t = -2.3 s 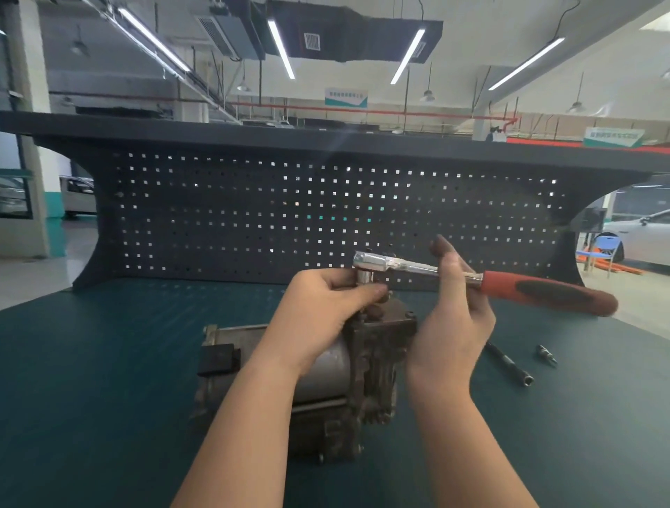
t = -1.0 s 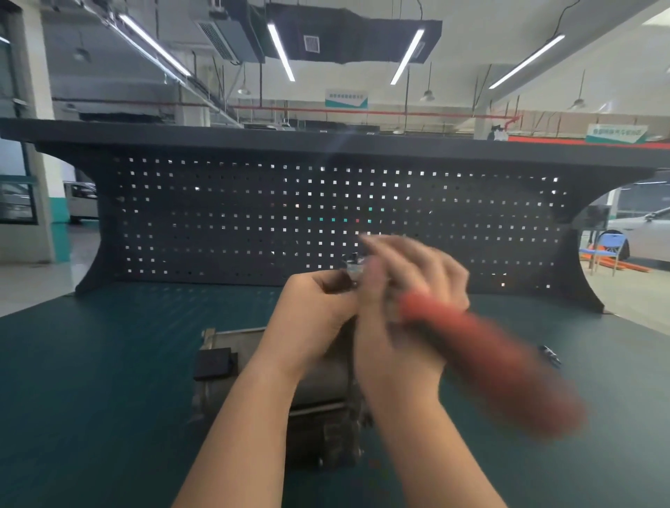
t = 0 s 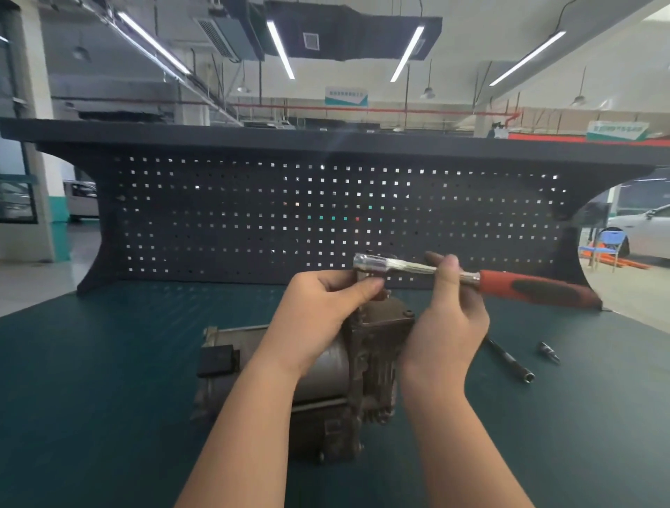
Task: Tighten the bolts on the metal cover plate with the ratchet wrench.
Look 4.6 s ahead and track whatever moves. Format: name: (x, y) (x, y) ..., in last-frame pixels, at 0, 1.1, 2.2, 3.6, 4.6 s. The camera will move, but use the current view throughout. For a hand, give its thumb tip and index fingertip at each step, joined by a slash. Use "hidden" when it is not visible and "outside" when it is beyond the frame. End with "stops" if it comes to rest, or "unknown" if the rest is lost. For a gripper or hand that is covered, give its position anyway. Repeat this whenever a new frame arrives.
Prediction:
right hand: (449, 257)/(423, 252) (444, 251)/(425, 231) (427, 247)/(421, 227) (438, 247)/(435, 240) (455, 238)/(440, 239)

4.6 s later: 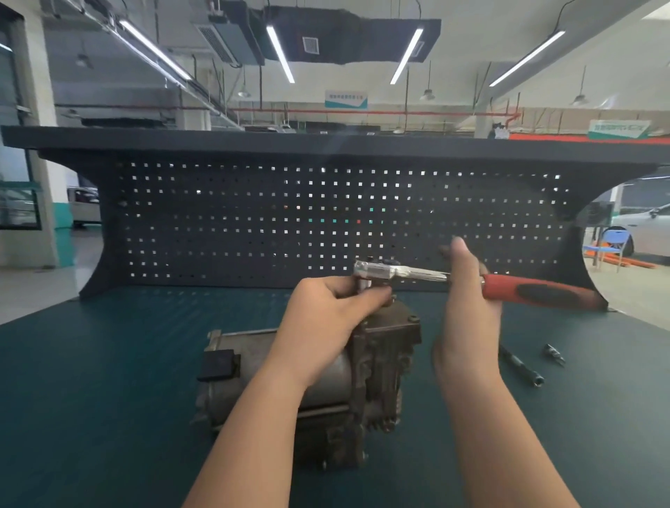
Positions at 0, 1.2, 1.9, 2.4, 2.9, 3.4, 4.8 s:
red-handled ratchet wrench: (485, 286) (489, 300) (485, 291) (486, 286) (479, 283) (456, 311) (466, 299)
left hand: (385, 290)/(393, 290) (388, 295)/(395, 300) (384, 287)/(389, 293) (383, 289)/(392, 294) (378, 288)/(389, 299) (385, 291)/(387, 303) (385, 291)/(390, 294)
right hand: (458, 240)/(442, 242) (445, 235)/(443, 241) (441, 250)/(424, 242) (454, 248)/(444, 249) (441, 238)/(429, 243) (384, 245)/(391, 236) (426, 250)/(432, 217)

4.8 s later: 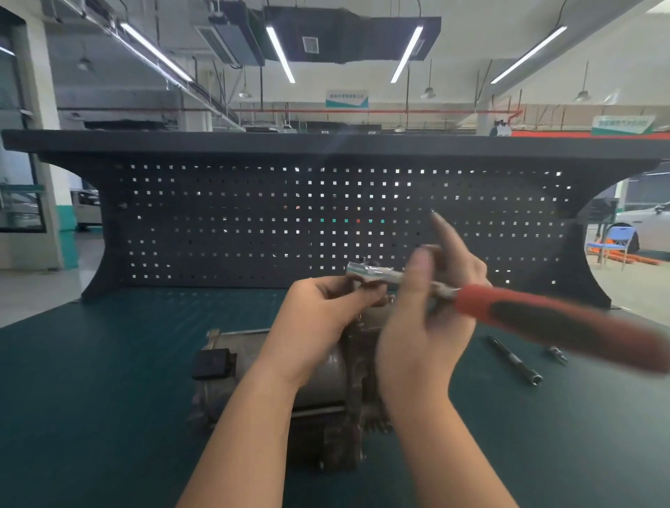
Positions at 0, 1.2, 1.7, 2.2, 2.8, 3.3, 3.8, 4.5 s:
red-handled ratchet wrench: (460, 297) (577, 310) (492, 314) (460, 322) (472, 314) (492, 323) (441, 340) (469, 297)
metal compressor assembly with cover plate: (317, 384) (323, 384) (340, 372) (333, 377) (329, 409) (340, 400) (340, 396) (368, 383)
left hand: (380, 290)/(386, 293) (431, 313)/(393, 274) (375, 297)/(393, 322) (348, 287)/(349, 341) (368, 344)/(388, 331) (365, 500)/(374, 378) (344, 473)/(333, 392) (340, 403)/(349, 355)
right hand: (420, 249)/(425, 215) (544, 240)/(498, 236) (460, 265)/(455, 273) (423, 274)/(413, 284) (443, 265)/(431, 272) (458, 299)/(458, 314) (413, 337)/(422, 347) (437, 295)/(449, 304)

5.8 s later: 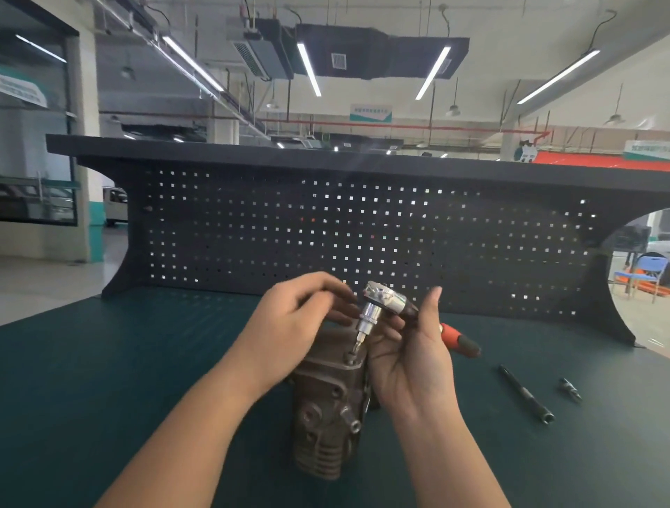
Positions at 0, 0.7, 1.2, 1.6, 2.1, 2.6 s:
red-handled ratchet wrench: (440, 330) (475, 338) (465, 307) (426, 332) (478, 305) (461, 307)
left hand: (329, 297)/(358, 301) (374, 329)/(384, 332) (371, 318)/(381, 338) (363, 308)/(380, 317) (377, 316)/(376, 311) (372, 313)/(379, 315)
right hand: (432, 285)/(408, 298) (412, 267)/(408, 322) (423, 281)/(417, 282) (399, 277)/(383, 309) (434, 268)/(409, 295) (423, 276)/(419, 290)

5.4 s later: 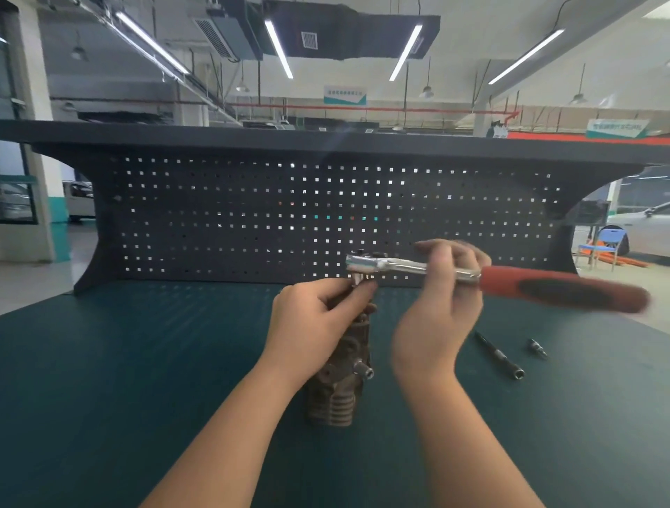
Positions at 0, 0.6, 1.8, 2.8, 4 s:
red-handled ratchet wrench: (481, 279) (478, 274) (406, 296) (465, 279) (355, 309)
left hand: (377, 285)/(373, 307) (374, 279)/(366, 303) (371, 273)/(375, 299) (379, 279)/(384, 279) (349, 264)/(352, 317)
right hand: (440, 244)/(414, 244) (443, 253)/(431, 226) (385, 241)/(377, 216) (417, 237)/(408, 208) (336, 256)/(324, 237)

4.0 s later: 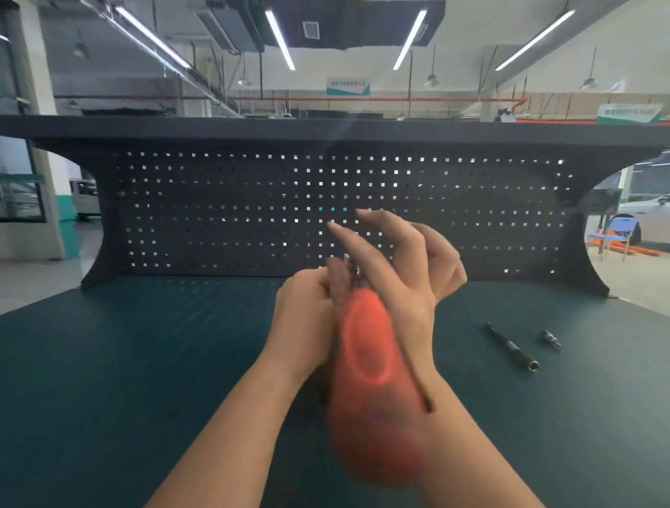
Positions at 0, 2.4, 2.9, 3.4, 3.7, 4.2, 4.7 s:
red-handled ratchet wrench: (363, 301) hidden (486, 272) (445, 321) (471, 279) (517, 263) (503, 267)

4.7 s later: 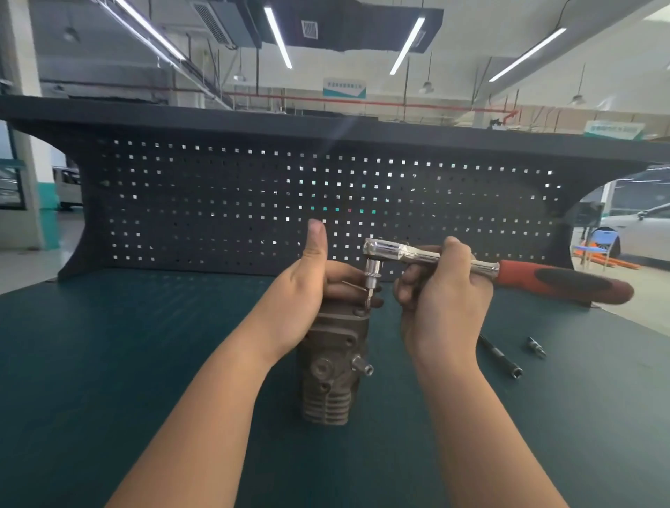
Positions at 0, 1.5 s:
left hand: (318, 220)/(382, 280) (362, 249)/(379, 287)
right hand: (442, 241)/(426, 261) (449, 238)/(442, 256)

